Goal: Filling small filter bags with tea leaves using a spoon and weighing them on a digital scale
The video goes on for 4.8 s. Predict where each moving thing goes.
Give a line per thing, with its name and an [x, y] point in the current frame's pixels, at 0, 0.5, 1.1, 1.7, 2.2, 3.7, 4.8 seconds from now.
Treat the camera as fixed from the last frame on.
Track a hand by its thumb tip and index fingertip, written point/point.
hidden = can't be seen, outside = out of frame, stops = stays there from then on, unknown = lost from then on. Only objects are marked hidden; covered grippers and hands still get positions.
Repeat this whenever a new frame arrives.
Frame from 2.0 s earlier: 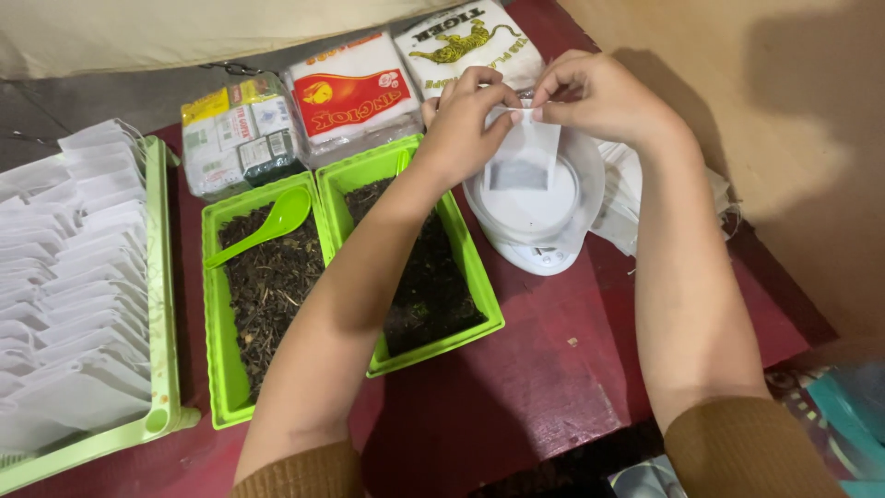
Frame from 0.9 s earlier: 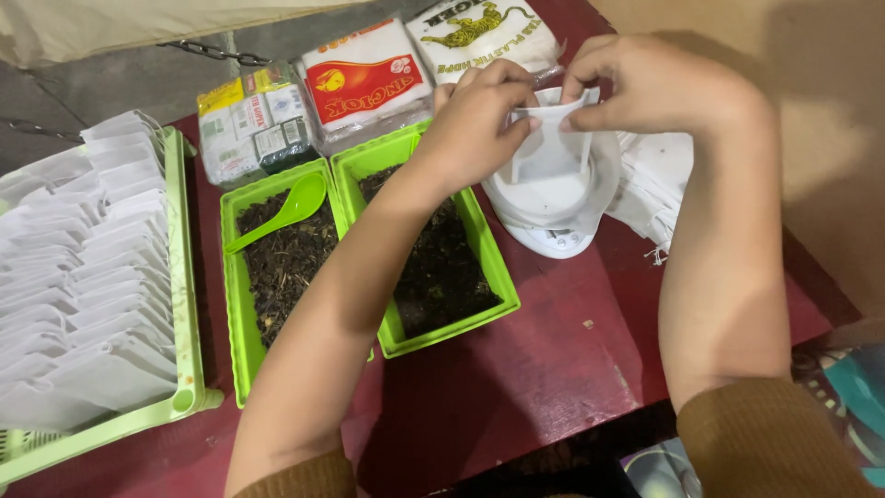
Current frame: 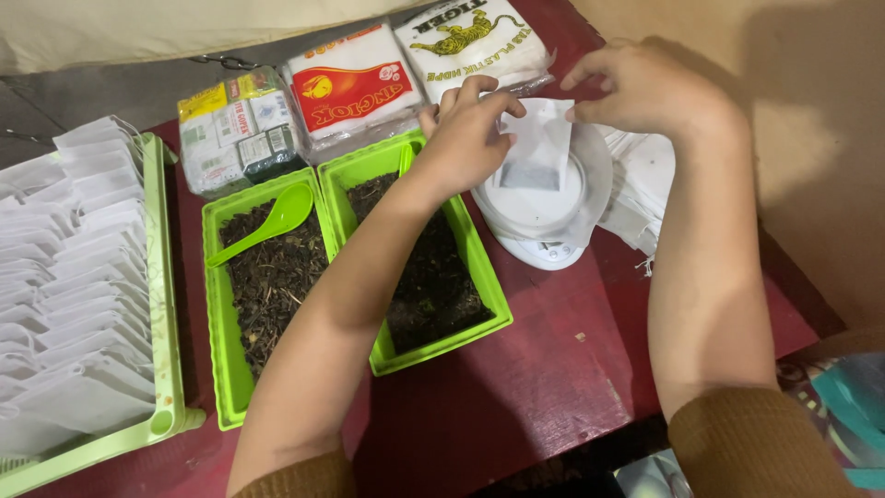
white filter bag filled with tea: [535, 145] [535, 145] [538, 153] [512, 154] [357, 285] [313, 290] [309, 302]
left hand: [510, 142]/[522, 121] [511, 151]/[519, 126] [509, 153]/[517, 125] [499, 139]/[494, 124] [348, 276]/[348, 271] [277, 288]/[270, 277] [303, 291]/[293, 270]
right hand: [570, 120]/[567, 92] [561, 123]/[548, 103] [554, 121]/[556, 112] [526, 122]/[522, 115] [379, 268]/[389, 252] [362, 259]/[344, 260] [312, 274]/[310, 266]

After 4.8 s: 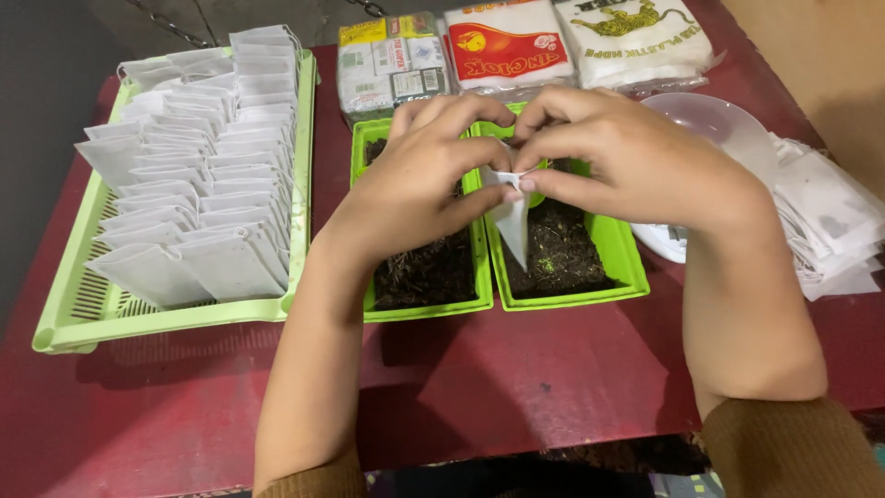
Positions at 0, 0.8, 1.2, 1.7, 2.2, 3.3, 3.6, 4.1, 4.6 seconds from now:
white filter bag filled with tea: [510, 210] [507, 202] [510, 200] [513, 195] [502, 213] [509, 192] [504, 190] [503, 199] [502, 197]
left hand: [510, 199]/[509, 176] [516, 207]/[511, 182] [511, 203]/[509, 179] [505, 194]/[505, 179] [511, 193]/[497, 193] [494, 200]/[502, 181] [499, 198]/[500, 191] [497, 195]/[497, 125] [481, 192]/[464, 179]
right hand: [527, 183]/[515, 179] [529, 180]/[522, 179] [526, 185]/[523, 177] [529, 187]/[537, 177] [535, 162]/[511, 120] [533, 171]/[534, 149] [531, 177]/[506, 140] [529, 183]/[523, 171] [535, 168]/[526, 160]

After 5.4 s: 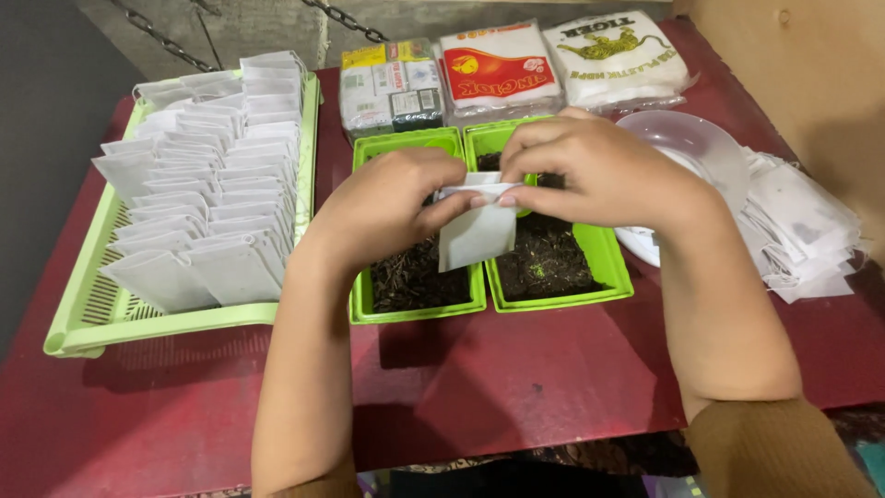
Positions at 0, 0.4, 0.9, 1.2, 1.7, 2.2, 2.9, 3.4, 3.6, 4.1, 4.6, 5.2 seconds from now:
white filter bag filled with tea: [476, 221] [503, 173] [492, 130] [486, 135] [498, 126] [494, 117] [489, 129] [493, 134] [490, 119] [500, 124] [493, 140] [404, 210]
left hand: [480, 202]/[450, 206] [499, 199]/[480, 92] [497, 182]/[473, 97] [487, 189]/[476, 122] [478, 196]/[480, 120] [485, 179]/[488, 133] [482, 192]/[483, 139] [481, 188]/[480, 135] [486, 179]/[484, 155] [480, 185]/[478, 149] [468, 195]/[477, 136] [424, 195]/[434, 117]
right hand: [505, 204]/[504, 194] [523, 163]/[522, 155] [503, 198]/[496, 151] [500, 198]/[490, 168] [501, 203]/[487, 161] [500, 209]/[482, 171] [501, 203]/[491, 176] [500, 191]/[484, 170] [500, 179]/[489, 163] [495, 176]/[485, 149] [524, 134]/[541, 36] [470, 188]/[476, 177]

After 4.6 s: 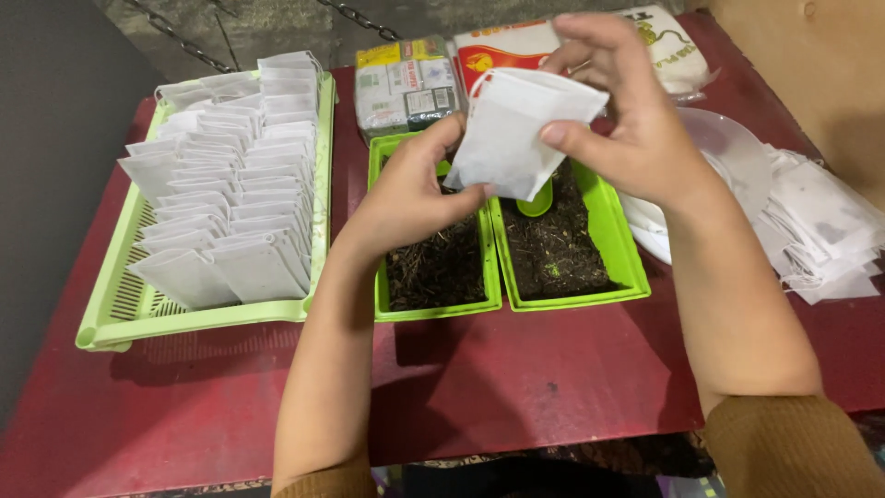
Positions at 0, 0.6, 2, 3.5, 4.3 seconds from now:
white filter bag filled with tea: [520, 134] [434, 202] [22, 180] [128, 173] [128, 173]
empty white filter bag: [821, 206] [821, 206] hidden hidden [783, 177]
left hand: [486, 189]/[496, 131] [444, 189]/[455, 112] [45, 177]/[65, 172] [521, 129]/[522, 109] [743, 167]/[741, 156]
right hand: [544, 128]/[563, 29] [489, 182]/[494, 172] [114, 162]/[119, 167] [681, 84]/[659, 81] [765, 165]/[763, 161]

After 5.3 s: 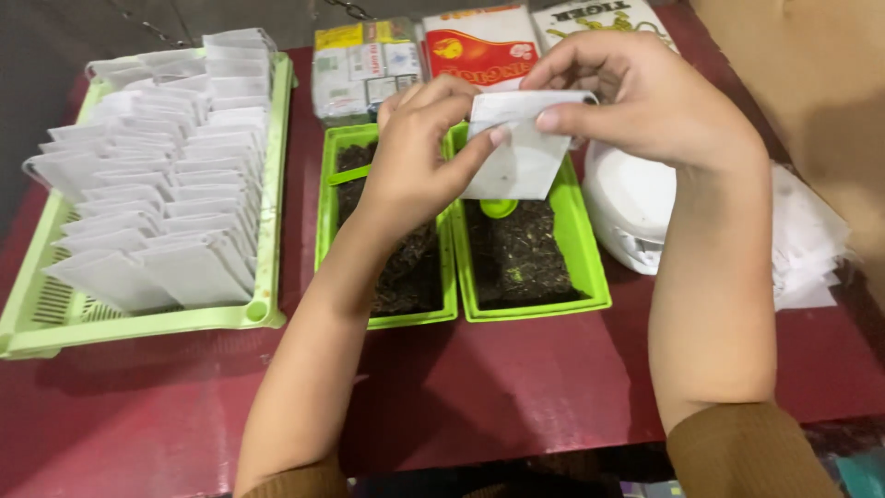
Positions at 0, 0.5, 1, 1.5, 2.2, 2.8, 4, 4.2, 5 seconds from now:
empty white filter bag: [519, 145] [464, 171] [458, 205] [469, 200] [472, 212] [463, 211] [455, 181] [466, 180] [466, 203]
left hand: [501, 132]/[481, 129] [458, 155]/[446, 159] [444, 162]/[466, 141] [456, 181]/[443, 177] [458, 199]/[453, 191] [454, 198]/[445, 186] [454, 181]/[475, 144] [443, 189]/[435, 174] [448, 201]/[438, 189]
right hand: [535, 126]/[526, 89] [492, 159]/[488, 133] [491, 164]/[491, 160] [494, 211]/[480, 193] [518, 203]/[505, 197] [493, 220]/[505, 211] [474, 190]/[473, 173] [483, 190]/[492, 180] [491, 190]/[492, 182]

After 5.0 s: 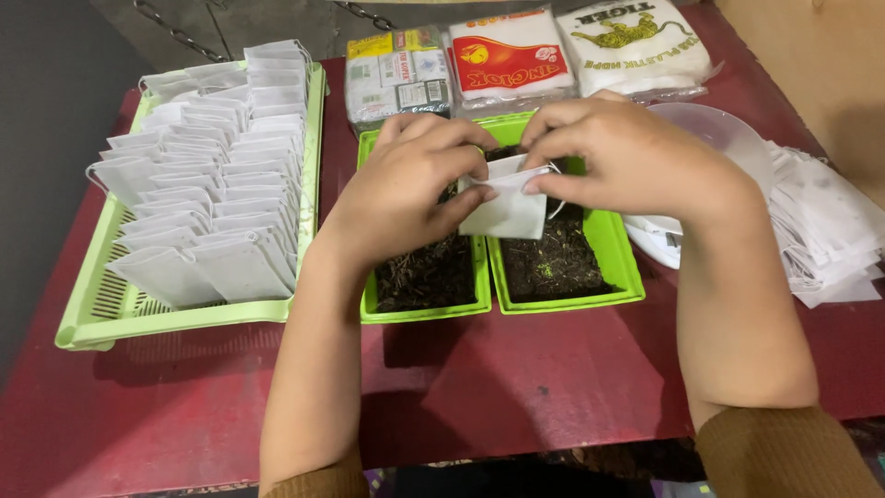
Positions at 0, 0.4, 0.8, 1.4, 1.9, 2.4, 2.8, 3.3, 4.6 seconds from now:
empty white filter bag: [505, 199] [496, 198] [499, 212] [487, 218] [491, 156] [490, 196] [492, 208] [492, 202] [491, 191]
left hand: [488, 196]/[479, 186] [483, 194]/[490, 187] [462, 185]/[478, 202] [519, 224]/[495, 168] [493, 195]/[476, 104] [493, 191]/[510, 153] [487, 198]/[480, 188] [485, 192]/[482, 187] [480, 180]/[473, 175]
right hand: [529, 186]/[529, 178] [517, 197]/[513, 192] [556, 188]/[500, 197] [514, 188]/[517, 177] [523, 169]/[527, 158] [521, 191]/[527, 180] [516, 203]/[520, 193] [509, 200]/[513, 193] [516, 183]/[512, 169]

